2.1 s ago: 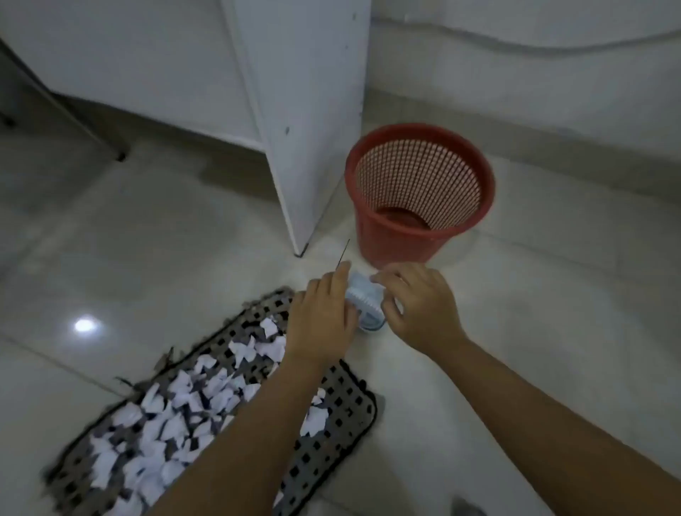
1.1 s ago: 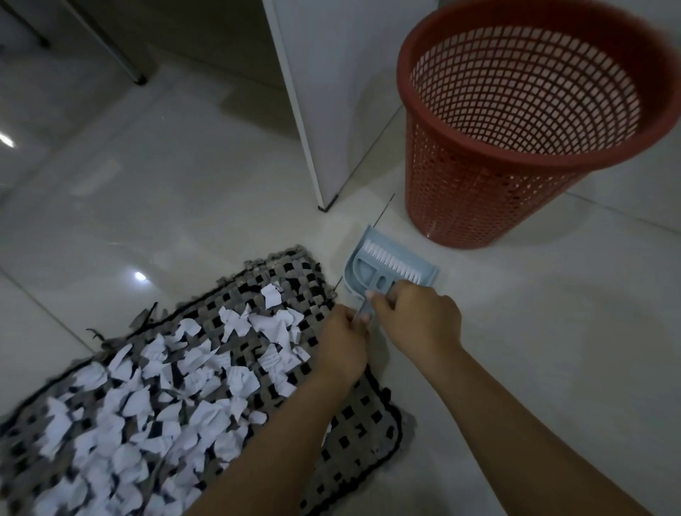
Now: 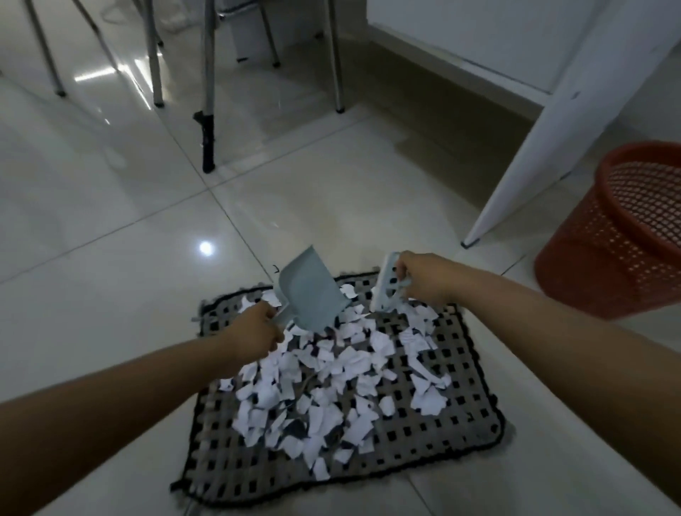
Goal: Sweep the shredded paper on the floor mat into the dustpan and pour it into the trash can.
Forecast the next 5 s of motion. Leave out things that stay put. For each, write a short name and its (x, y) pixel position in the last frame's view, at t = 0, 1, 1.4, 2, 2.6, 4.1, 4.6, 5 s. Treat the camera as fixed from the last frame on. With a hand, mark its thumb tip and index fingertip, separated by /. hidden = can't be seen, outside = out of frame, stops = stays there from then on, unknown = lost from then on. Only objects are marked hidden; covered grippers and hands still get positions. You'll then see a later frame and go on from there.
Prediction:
light blue dustpan: (311, 290) (249, 346) (260, 367) (238, 374) (248, 377) (239, 376) (246, 386) (242, 381)
small light blue hand brush: (387, 283) (400, 306) (331, 338) (405, 370) (292, 360) (343, 353) (283, 366) (266, 362)
pile of shredded white paper: (325, 378) (325, 378) (316, 374) (312, 378) (284, 375) (266, 380) (261, 386) (251, 387)
left hand: (280, 326)/(282, 328) (219, 334)/(199, 358) (228, 355)/(201, 381) (207, 353)/(179, 382) (218, 363)/(183, 389) (204, 368)/(177, 397) (211, 375)/(175, 401) (208, 375)/(174, 397)
right hand: (407, 291)/(403, 275) (401, 282)/(409, 300) (335, 305)/(348, 324) (420, 335)/(417, 359) (305, 327)/(312, 352) (354, 319)/(360, 343) (281, 339)/(291, 359) (281, 334)/(288, 363)

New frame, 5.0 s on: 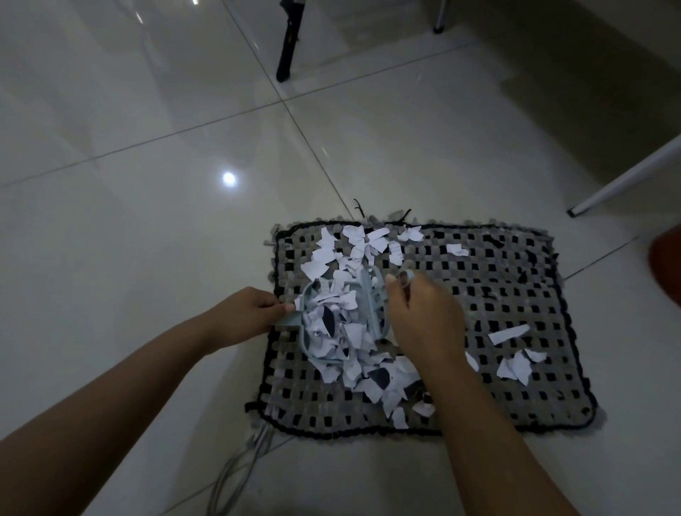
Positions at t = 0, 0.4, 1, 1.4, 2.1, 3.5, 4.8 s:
light blue dustpan: (333, 317) (329, 311) (334, 323) (333, 323) (415, 273) outside outside
small light blue hand brush: (376, 302) (469, 332) (422, 340) (370, 298) (438, 244) outside outside
pile of shredded white paper: (343, 325) (346, 314) (348, 327) (340, 321) (404, 261) outside hidden
left hand: (296, 304)/(265, 321) (300, 289)/(266, 300) (300, 310)/(269, 327) (298, 312)/(274, 332) (370, 247)/(363, 280) outside outside
right hand: (395, 275)/(404, 308) (502, 322)/(497, 359) (442, 316)/(437, 347) (376, 297)/(382, 319) (446, 253)/(455, 273) outside outside

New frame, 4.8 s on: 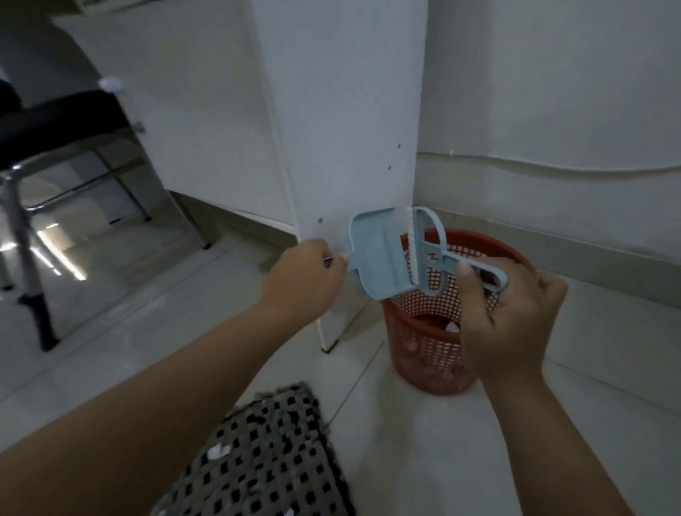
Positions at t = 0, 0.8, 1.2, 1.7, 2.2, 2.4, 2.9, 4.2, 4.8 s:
light blue dustpan: (380, 253) outside outside outside outside outside outside outside outside
small light blue hand brush: (431, 252) (118, 478) (61, 510) outside outside outside outside outside outside
left hand: (337, 250)/(318, 276) outside outside outside outside outside outside outside outside
right hand: (458, 261)/(447, 269) (133, 468)/(141, 465) (67, 499)/(84, 500) outside outside outside outside/(110, 515) outside outside

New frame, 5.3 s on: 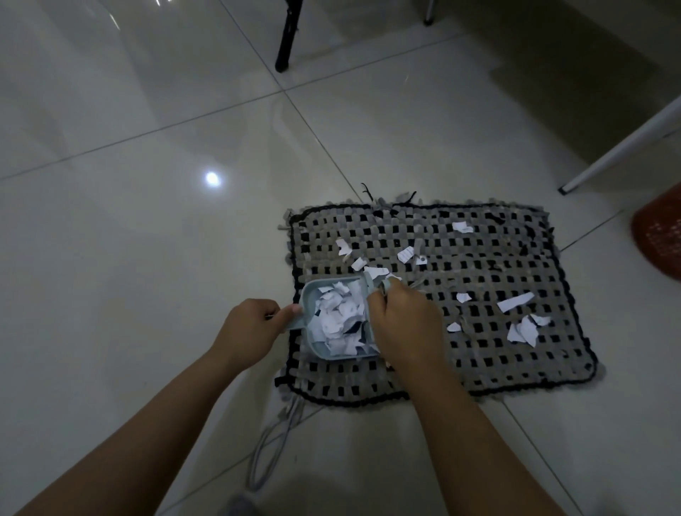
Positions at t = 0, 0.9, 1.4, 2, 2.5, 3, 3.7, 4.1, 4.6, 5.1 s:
light blue dustpan: (335, 318) (338, 303) (337, 300) (321, 289) (315, 293) (314, 300) (321, 308) (313, 301) (316, 292) (431, 196)
small light blue hand brush: (373, 298) (382, 281) (369, 278) (367, 253) (374, 237) (370, 268) (375, 287) (380, 262) (344, 269) (481, 173)
pile of shredded white paper: (340, 317) (347, 302) (342, 298) (330, 285) (328, 294) (328, 294) (333, 308) (321, 298) (318, 292) (422, 200)
left hand: (298, 303)/(267, 329) (294, 298)/(273, 329) (293, 297)/(275, 328) (277, 290)/(262, 323) (274, 289)/(254, 320) (273, 293)/(251, 323) (279, 299)/(256, 328) (271, 296)/(251, 327) (274, 290)/(259, 324) (393, 174)/(380, 214)
right hand: (382, 291)/(382, 308) (396, 255)/(404, 275) (377, 275)/(384, 293) (375, 252)/(378, 266) (378, 224)/(386, 244) (384, 250)/(394, 275) (379, 285)/(380, 312) (391, 241)/(397, 264) (353, 270)/(354, 279) (488, 163)/(500, 180)

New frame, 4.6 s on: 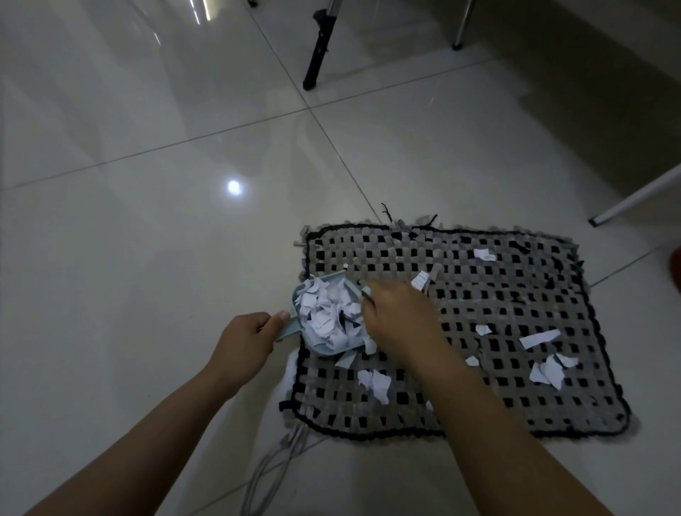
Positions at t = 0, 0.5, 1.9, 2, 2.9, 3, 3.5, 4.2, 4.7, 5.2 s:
light blue dustpan: (329, 314) (456, 224) outside outside (383, 247) (367, 257) (336, 252) (281, 218) (286, 222) (303, 256)
small light blue hand brush: (360, 293) (511, 204) outside outside (495, 246) (467, 272) (432, 267) (363, 292) (348, 274) (397, 302)
pile of shredded white paper: (331, 313) (445, 226) (375, 382) stops
left hand: (286, 309)/(268, 343) (416, 199)/(402, 239) outside outside (353, 206)/(321, 240) (333, 215)/(303, 248) (291, 228)/(272, 261) (231, 215)/(236, 247) (238, 225)/(238, 257) (257, 255)/(250, 284)
right hand: (369, 294)/(370, 303) (519, 193)/(532, 212) outside outside (512, 252)/(504, 253) (488, 271)/(488, 279) (449, 275)/(442, 274) (396, 302)/(375, 288) (385, 274)/(363, 267) (411, 296)/(413, 312)

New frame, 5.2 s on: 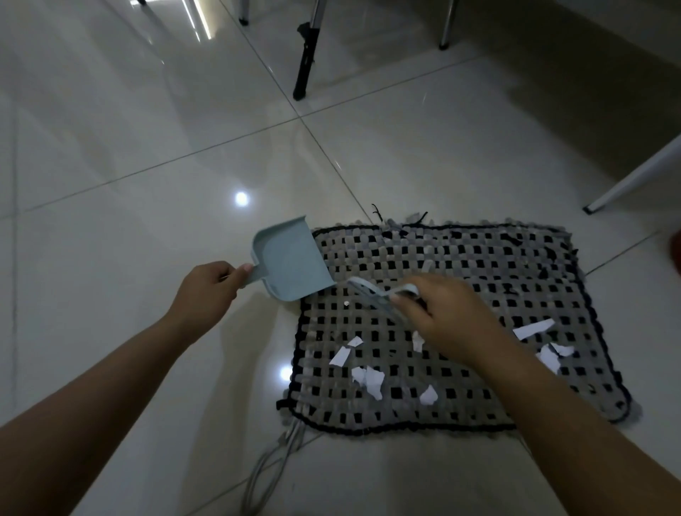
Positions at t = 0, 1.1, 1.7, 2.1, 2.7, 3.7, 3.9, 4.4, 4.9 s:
light blue dustpan: (292, 260) (301, 268) (306, 259) (338, 284) (352, 292) (392, 310) (394, 314) (398, 320) (397, 324)
small light blue hand brush: (379, 298) (349, 311) (386, 313) (433, 315) (463, 337) (586, 341) (566, 323) (473, 312) (447, 300)
pile of shredded white paper: (368, 379) hidden (406, 352) (442, 351) (429, 310) (464, 320) (464, 320) (445, 314) (432, 314)
left hand: (247, 260)/(242, 288) (260, 261)/(246, 291) (264, 253)/(252, 281) (290, 268)/(274, 293) (310, 276)/(285, 300) (351, 288)/(328, 308) (356, 296)/(330, 317) (359, 304)/(334, 327) (357, 310)/(333, 334)
right hand: (392, 292)/(395, 308) (375, 294)/(386, 320) (410, 300)/(422, 328) (459, 295)/(480, 319) (483, 306)/(502, 322) (623, 328)/(617, 350) (573, 322)/(560, 333) (491, 297)/(489, 318) (450, 296)/(448, 309)

